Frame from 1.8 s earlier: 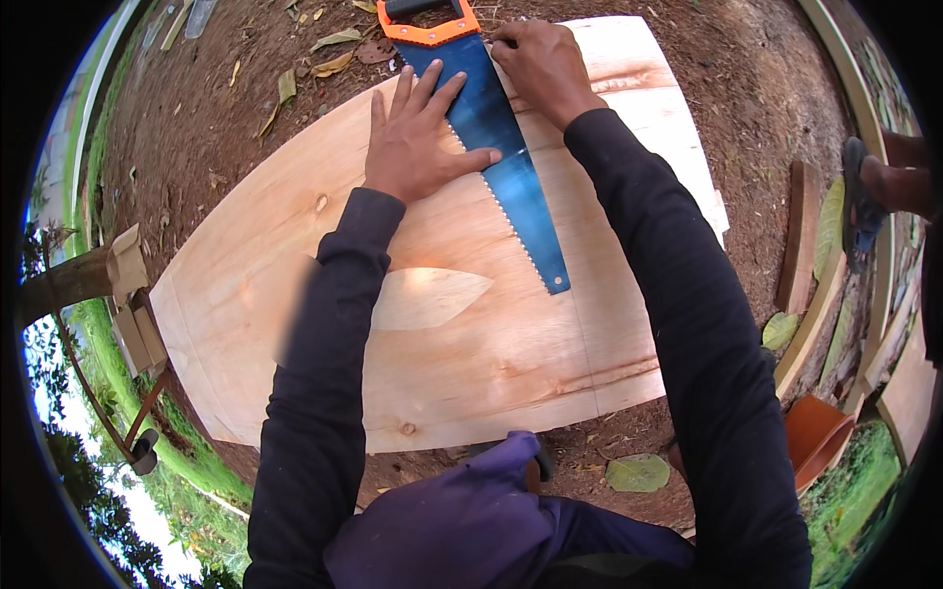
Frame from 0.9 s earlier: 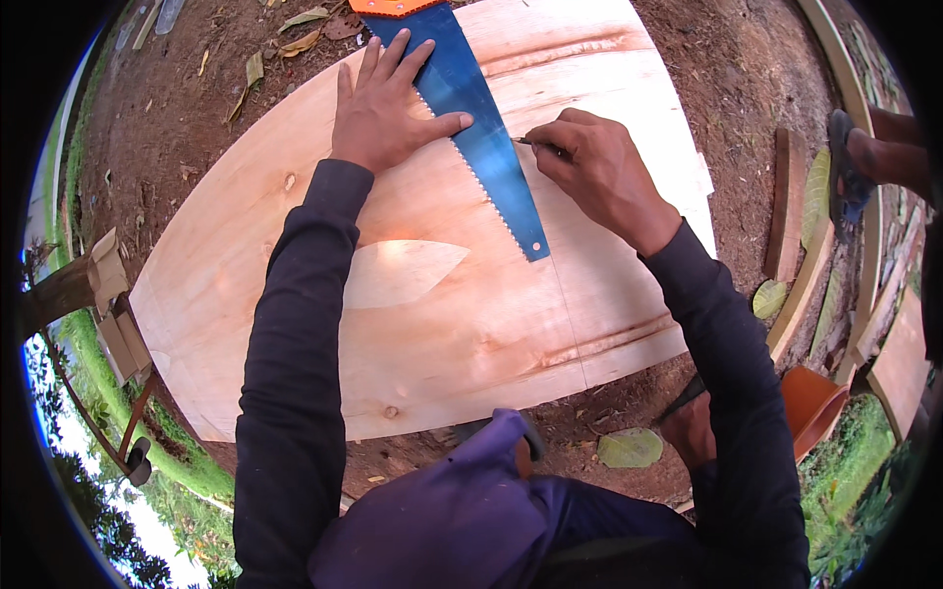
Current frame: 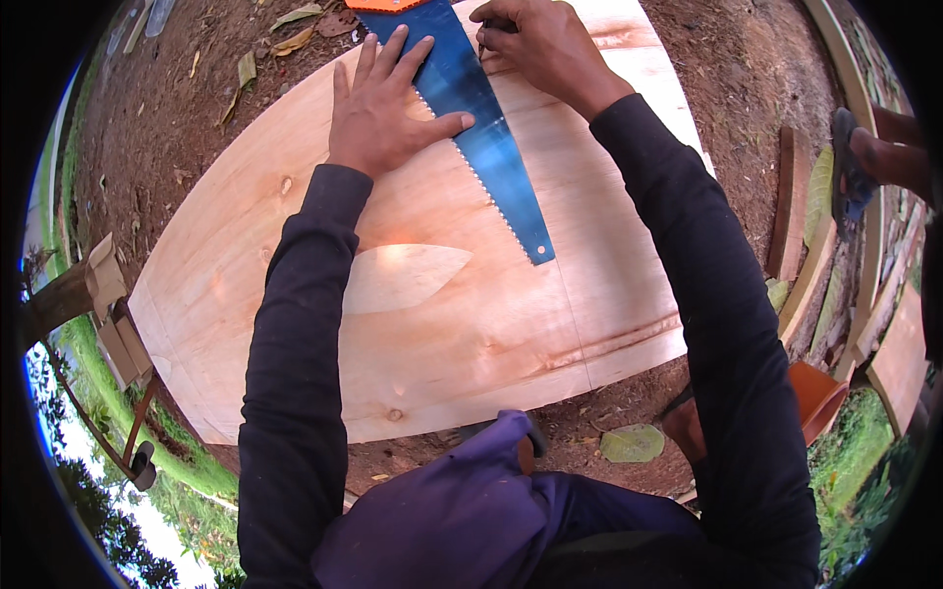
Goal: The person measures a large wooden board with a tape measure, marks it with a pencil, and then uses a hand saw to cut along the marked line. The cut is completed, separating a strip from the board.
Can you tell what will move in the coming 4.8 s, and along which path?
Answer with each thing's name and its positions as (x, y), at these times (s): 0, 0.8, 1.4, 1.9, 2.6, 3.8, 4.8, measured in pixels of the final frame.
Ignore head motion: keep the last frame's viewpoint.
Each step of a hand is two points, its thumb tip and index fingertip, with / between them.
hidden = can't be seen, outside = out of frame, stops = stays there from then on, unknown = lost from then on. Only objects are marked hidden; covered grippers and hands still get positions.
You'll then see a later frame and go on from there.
blue hand saw with orange handle: hidden hidden (475, 97) (457, 85) (445, 81) outside (796, 205)
large plywood board: (424, 236) (424, 236) (424, 236) (424, 236) (424, 236) (424, 236) (402, 223)
dark pencil: (485, 38) (518, 106) (544, 167) (610, 196) (746, 277) hidden hidden
right hand: (486, 29)/(484, 20) outside (557, 176)/(554, 166) (612, 210)/(622, 209) (749, 279)/(752, 259) (764, 95)/(771, 76) (836, 311)/(831, 312)

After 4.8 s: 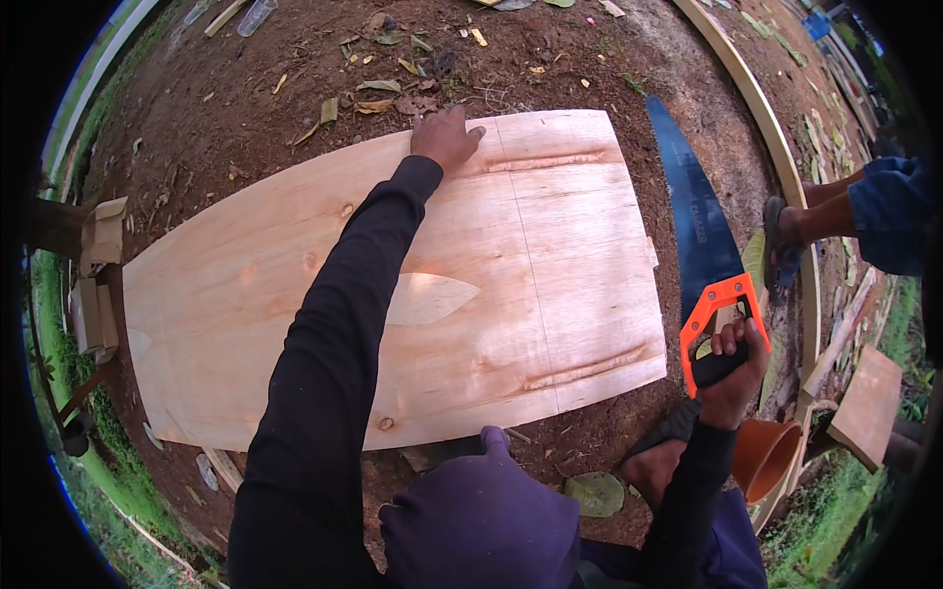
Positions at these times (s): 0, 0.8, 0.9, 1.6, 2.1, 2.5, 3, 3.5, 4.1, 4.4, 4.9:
blue hand saw with orange handle: (704, 250) (783, 243) (794, 274) (697, 395) (675, 388) (703, 380) stops
large plywood board: (420, 272) (472, 267) (462, 254) (410, 209) (257, 152) (141, 175) hidden hidden hidden hidden (88, 208)
long pale wooden beam: (651, 253) (651, 253) (651, 253) (651, 253) (651, 253) (651, 253) (474, 316) (544, 343) (554, 298) (518, 240) (541, 242)
left hand: (487, 131)/(465, 120) (524, 110)/(497, 101) (510, 113)/(488, 105) (431, 20)/(383, 36) unknown
right hand: (753, 323)/(750, 327) (807, 324)/(824, 308) (810, 357)/(833, 333) (656, 477)/(661, 452) (641, 451)/(652, 432) (638, 325)/(652, 303) (543, 302)/(539, 254) (611, 318)/(617, 292) (681, 322)/(703, 281) (631, 341)/(649, 306) (561, 347)/(560, 354)

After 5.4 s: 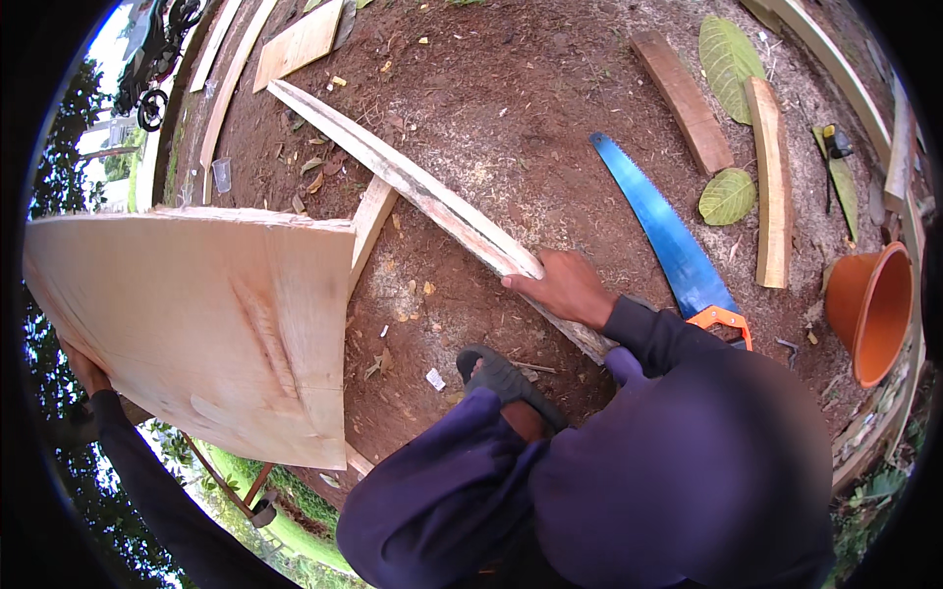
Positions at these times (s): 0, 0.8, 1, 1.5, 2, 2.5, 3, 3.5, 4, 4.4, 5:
blue hand saw with orange handle: (675, 247) (675, 247) (675, 247) (675, 247) (675, 247) (675, 247) (675, 247) (687, 289) (712, 296) (752, 301) (586, 139)
large plywood board: (192, 331) (184, 371) (187, 360) (221, 334) (356, 297) (443, 263) (457, 252) stops
long pale wooden beam: (442, 206) (426, 222) (428, 210) (439, 200) (583, 340) (343, 103) stops
left hand: (64, 334)/(67, 322) (67, 327)/(69, 314) (73, 316)/(75, 305) (84, 289)/(87, 276) (213, 181)/(226, 191) (352, 132)/(350, 151) (380, 133)/(359, 145) (384, 154)/(359, 145) (383, 153)/(363, 143) (389, 149)/(371, 137) (400, 136)/(391, 119)
right hand: (506, 286)/(544, 280) (502, 308)/(534, 301) (506, 301)/(539, 294) (493, 278)/(529, 276) (554, 228)/(558, 255) (648, 211)/(651, 217) (663, 201)/(668, 202) (705, 352)/(717, 327) (724, 377)/(730, 362) (739, 380)/(745, 360) (742, 268)/(755, 206)

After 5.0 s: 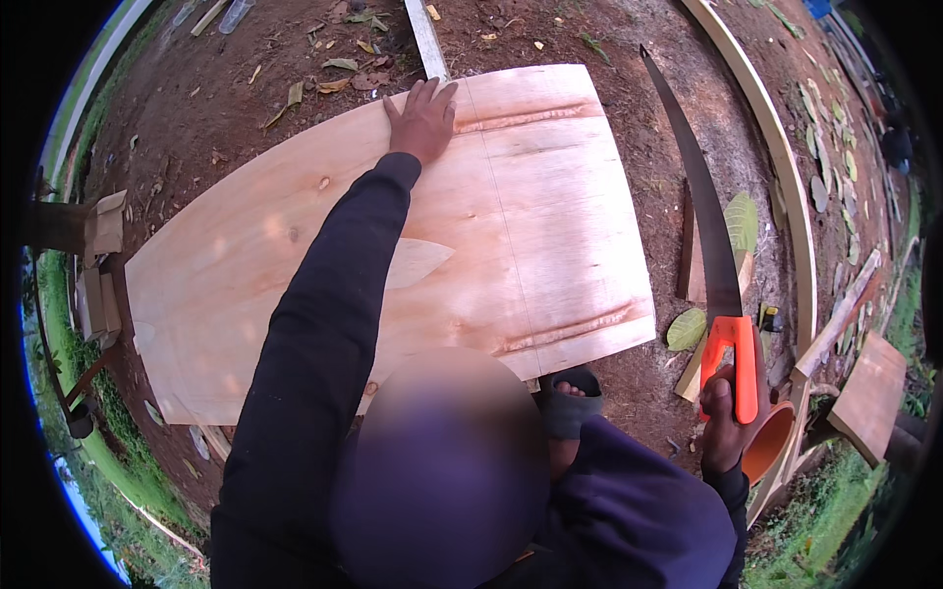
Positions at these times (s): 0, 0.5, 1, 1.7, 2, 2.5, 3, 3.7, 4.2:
blue hand saw with orange handle: (716, 258) (597, 135) (542, 163) (539, 141) (513, 172) (498, 215) (503, 220) (499, 202) (501, 194)
right hand: (717, 376)/(735, 339) (670, 211)/(665, 206) (596, 277)/(584, 248) (594, 220)/(597, 189) (552, 260)/(563, 223) (502, 301)/(524, 265) (502, 323)/(526, 281) (513, 312)/(533, 272) (515, 293)/(534, 251)

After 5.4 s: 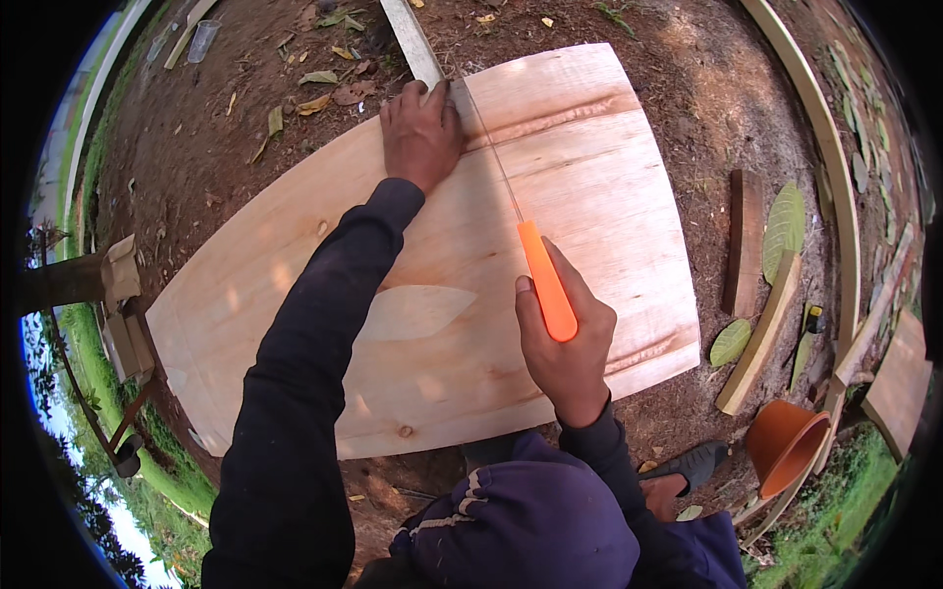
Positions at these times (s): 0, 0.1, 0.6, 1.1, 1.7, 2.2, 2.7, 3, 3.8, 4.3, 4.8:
blue hand saw with orange handle: (513, 203) (525, 254) (527, 256) (529, 257) (503, 178) (506, 181) (496, 173) (525, 252) (498, 156) (505, 176) (513, 210)
right hand: (523, 292)/(541, 243) (537, 344)/(555, 296) (536, 340)/(556, 295) (537, 341)/(556, 292) (514, 259)/(531, 211) (520, 271)/(538, 225) (503, 250)/(522, 204) (536, 349)/(555, 302) (508, 246)/(523, 199) (515, 253)/(531, 208) (520, 292)/(539, 242)

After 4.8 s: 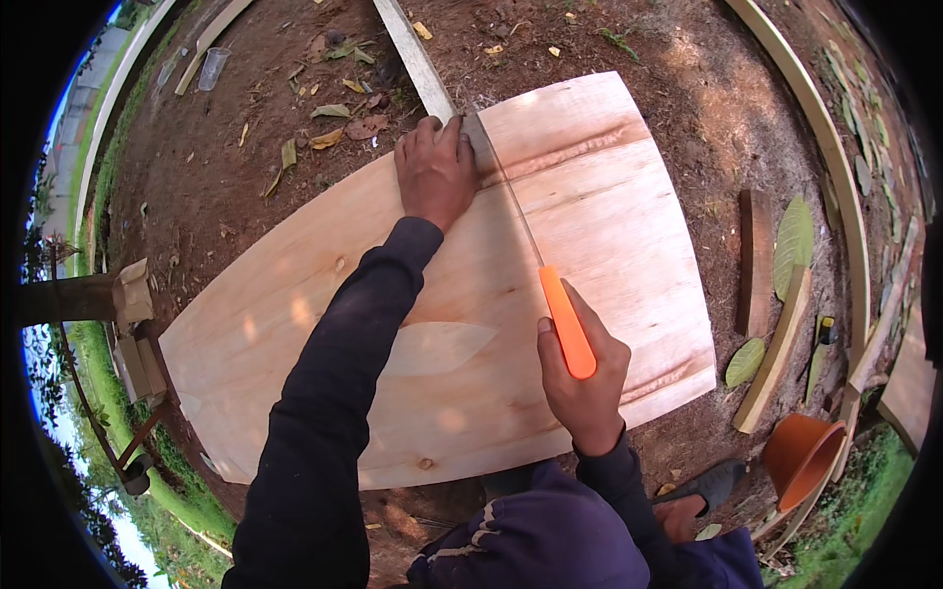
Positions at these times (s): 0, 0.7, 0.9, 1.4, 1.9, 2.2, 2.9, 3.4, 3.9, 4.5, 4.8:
blue hand saw with orange handle: (535, 246) (539, 266) (526, 190) (526, 204) (534, 228) (541, 244) (539, 256) (548, 275) (547, 279) (546, 277) (542, 264)
right hand: (543, 326)/(561, 277) (547, 347)/(565, 298) (530, 269)/(545, 225) (532, 286)/(549, 240) (543, 308)/(560, 261) (556, 331)/(570, 284) (548, 337)/(564, 290) (553, 349)/(572, 302) (557, 361)/(574, 315) (561, 359)/(577, 312) (550, 344)/(567, 296)

